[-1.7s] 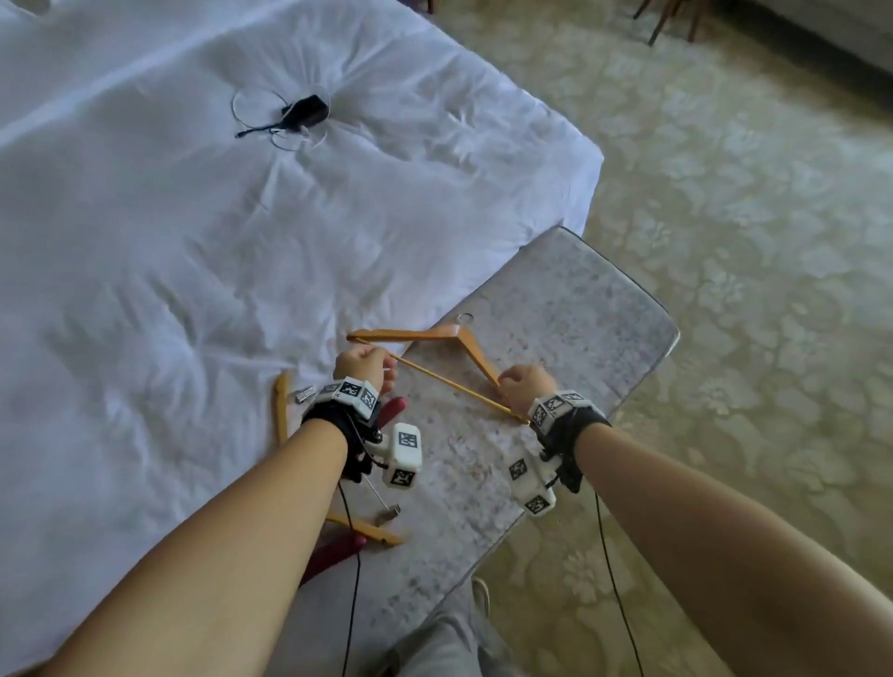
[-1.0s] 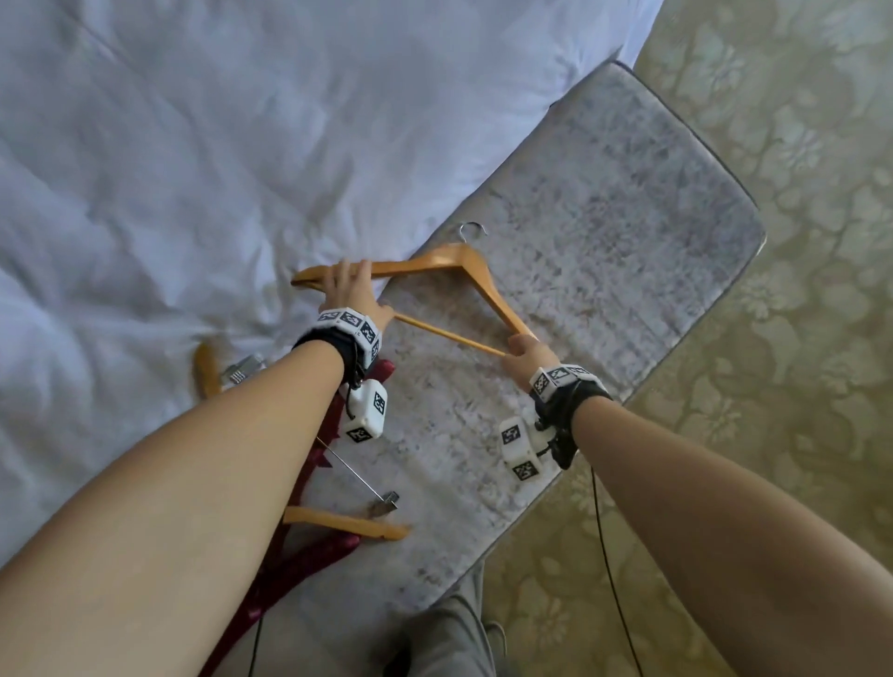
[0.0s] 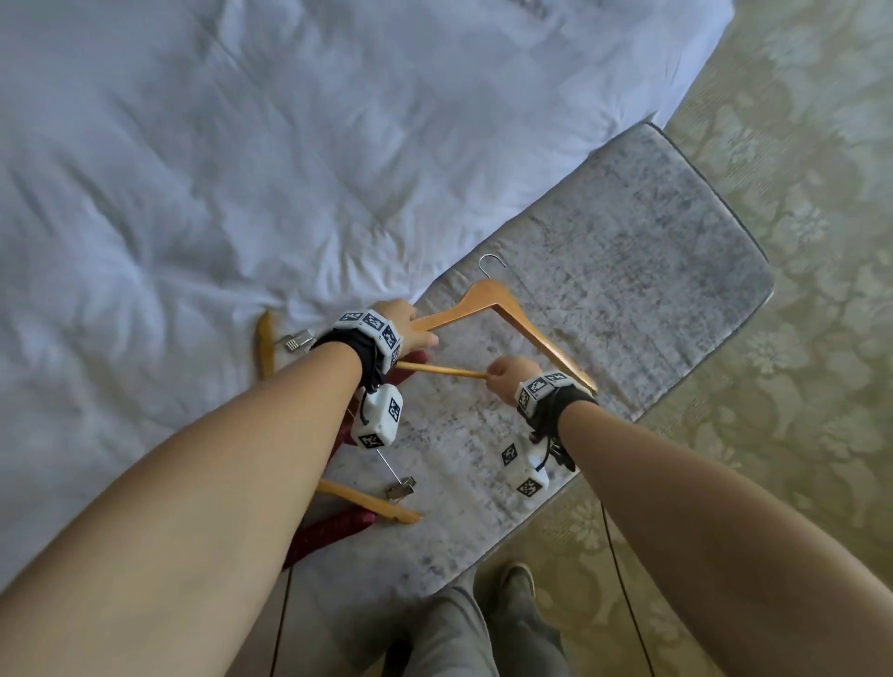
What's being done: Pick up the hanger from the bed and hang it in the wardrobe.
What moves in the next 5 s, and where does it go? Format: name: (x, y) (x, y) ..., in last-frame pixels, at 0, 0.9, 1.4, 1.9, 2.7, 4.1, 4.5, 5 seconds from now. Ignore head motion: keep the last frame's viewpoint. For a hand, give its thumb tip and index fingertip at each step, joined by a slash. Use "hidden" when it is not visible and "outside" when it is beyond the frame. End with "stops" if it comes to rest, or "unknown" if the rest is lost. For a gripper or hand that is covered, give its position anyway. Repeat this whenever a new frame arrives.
left hand: (439, 345)/(413, 337) outside unknown
right hand: (492, 377)/(487, 380) (496, 471)/(446, 424) unknown

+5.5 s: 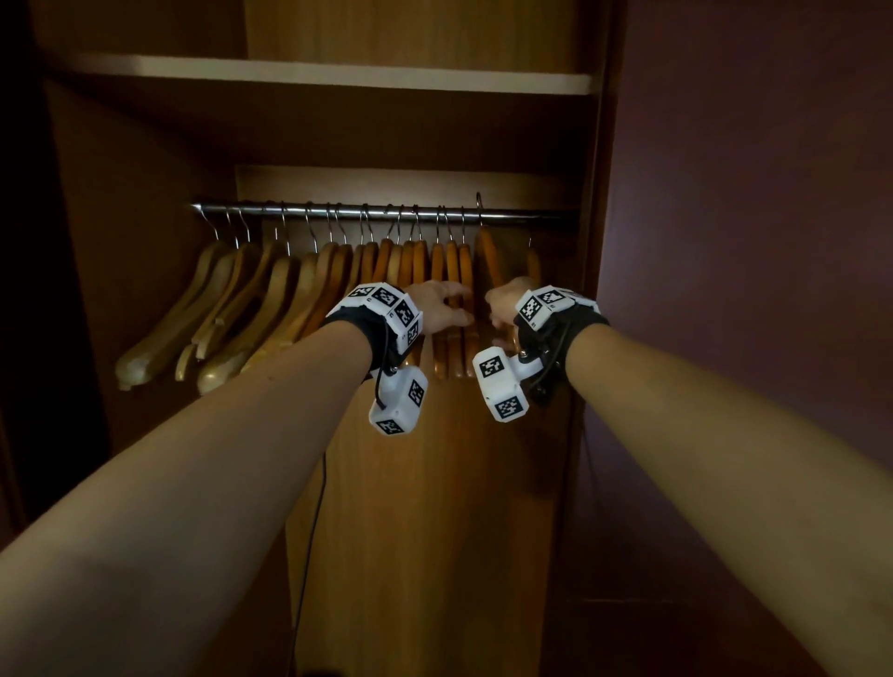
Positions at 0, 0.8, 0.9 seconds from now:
wooden hanger with crossbar: (488, 254) (511, 273) (511, 273)
left hand: (473, 318)/(471, 289) (501, 314)/(503, 297) (509, 306)/(512, 296)
right hand: (488, 301)/(491, 303) (525, 309)/(536, 311) (537, 309)/(542, 307)

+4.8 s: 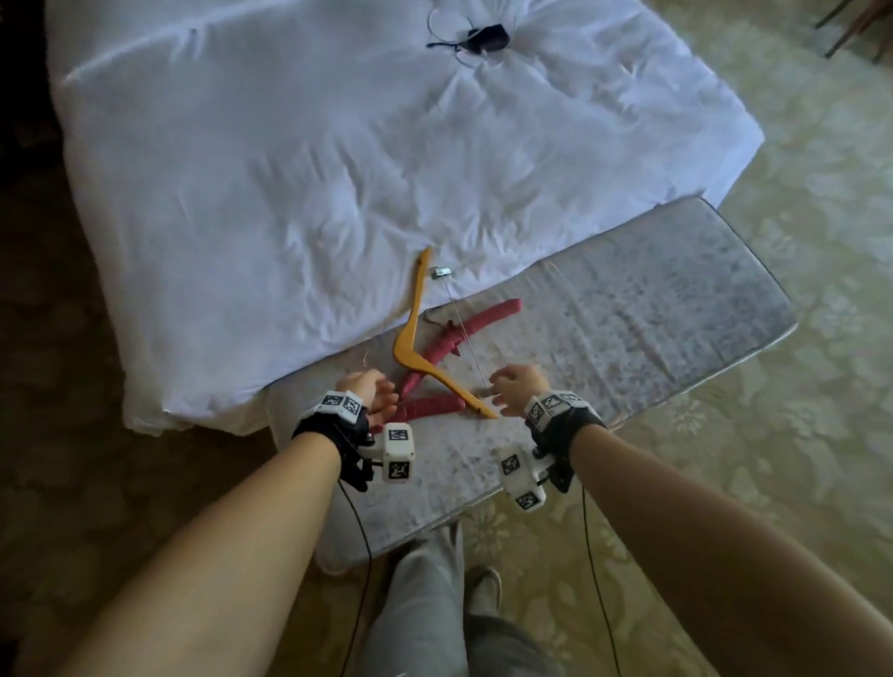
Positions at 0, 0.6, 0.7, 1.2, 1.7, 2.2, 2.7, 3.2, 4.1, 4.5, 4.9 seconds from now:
wooden hanger with metal clips: (406, 350) (403, 345) (403, 345) (408, 349) (410, 297) (328, 217) outside hidden hidden hidden hidden
left hand: (383, 377)/(391, 382) (390, 352)/(387, 369) (395, 349)/(391, 367) (414, 347)/(415, 359) (420, 297)/(415, 313) (422, 235)/(414, 249) (97, 164)/(107, 202) unknown
right hand: (502, 385)/(489, 390) (455, 372)/(447, 378) (455, 374)/(446, 378) (438, 368)/(440, 367) (460, 345)/(462, 349) (423, 268)/(428, 274) (256, 275)/(285, 285) unknown

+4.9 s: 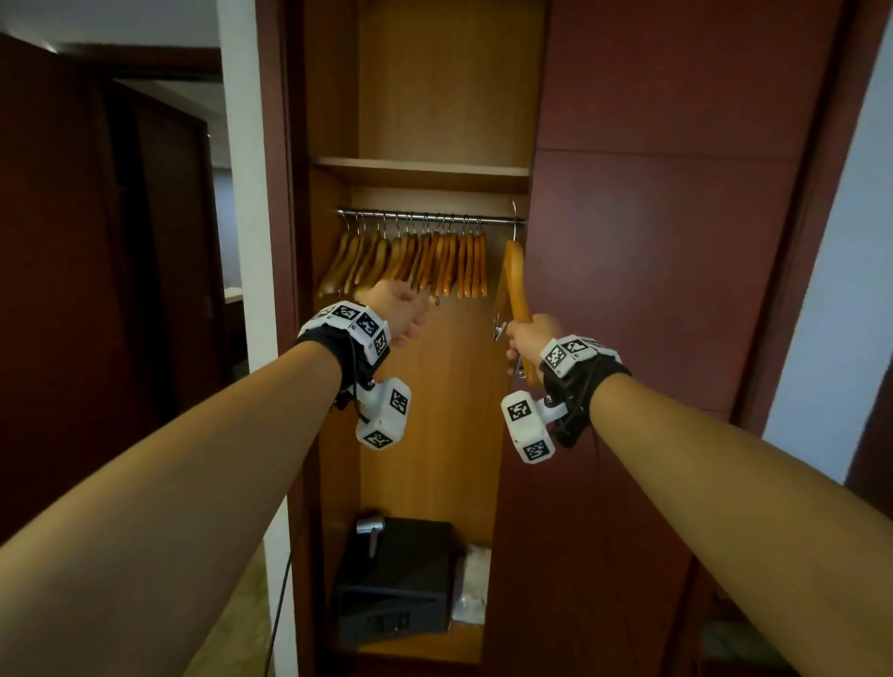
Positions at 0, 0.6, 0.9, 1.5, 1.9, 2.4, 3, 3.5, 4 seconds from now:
wooden hanger with metal clips: (513, 261) (493, 246) (487, 248) (495, 237) (492, 240) (486, 249) (484, 258) stops
left hand: (425, 299)/(424, 304) (438, 273)/(440, 277) (442, 268)/(442, 271) (468, 263)/(466, 262) (474, 272)/(472, 262) (466, 276)/(467, 269) (456, 277)/(460, 278) (494, 297)/(499, 300) (607, 335)/(612, 339)
right hand: (507, 326)/(508, 334) (492, 289)/(496, 294) (488, 287)/(494, 290) (493, 263)/(499, 263) (491, 261)/(495, 259) (488, 268)/(491, 272) (482, 278)/(484, 282) (521, 299)/(516, 301) (642, 346)/(631, 350)

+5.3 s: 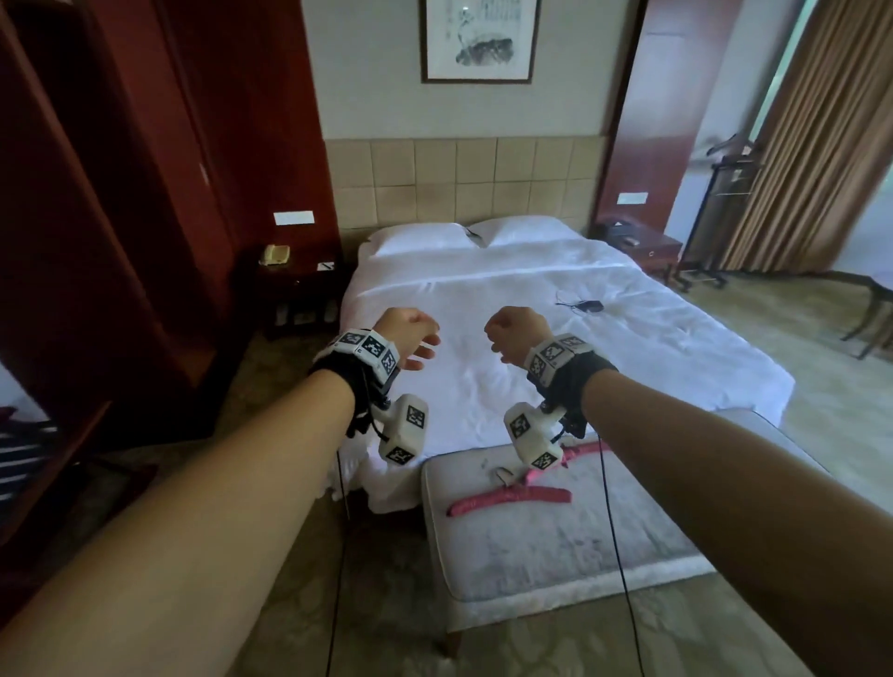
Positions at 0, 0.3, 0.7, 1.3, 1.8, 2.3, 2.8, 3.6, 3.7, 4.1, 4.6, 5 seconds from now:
pink padded hanger: (511, 494) (511, 494) (511, 494) (511, 494) (508, 492) (507, 508) (492, 473) (300, 391) (246, 392) outside hidden hidden
left hand: (433, 327)/(438, 332) (465, 337)/(469, 341) (488, 353)/(491, 358) (503, 425)/(507, 423) (494, 473)/(485, 473) (492, 494)/(484, 494) (481, 465)/(472, 460) (306, 417)/(299, 407) (260, 415)/(251, 404) outside outside unknown
right hand: (490, 328)/(484, 337) (519, 344)/(515, 350) (537, 371)/(531, 377) (546, 441)/(544, 450) (527, 475)/(524, 479) (531, 495)/(528, 496) (510, 457)/(510, 460) (330, 369)/(319, 334) (284, 360)/(276, 319) outside outside unknown

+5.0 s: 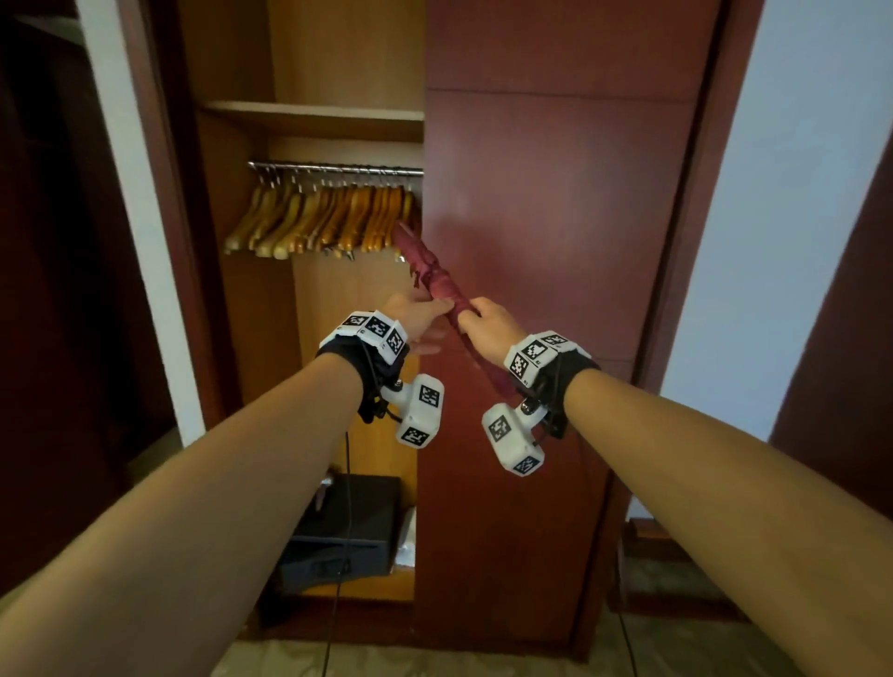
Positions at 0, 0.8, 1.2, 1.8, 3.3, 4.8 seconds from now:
pink padded hanger: (440, 282) (346, 226) (365, 216) (389, 190) (393, 201) (361, 209)
left hand: (454, 301)/(445, 304) (297, 240)/(302, 240) (314, 236)/(319, 235) (359, 205)/(361, 203) (386, 212)/(389, 213) (495, 266)/(497, 268)
right hand: (461, 315)/(462, 324) (352, 250)/(363, 251) (365, 239)/(382, 238) (396, 207)/(413, 201) (414, 207)/(423, 201) (517, 277)/(514, 274)

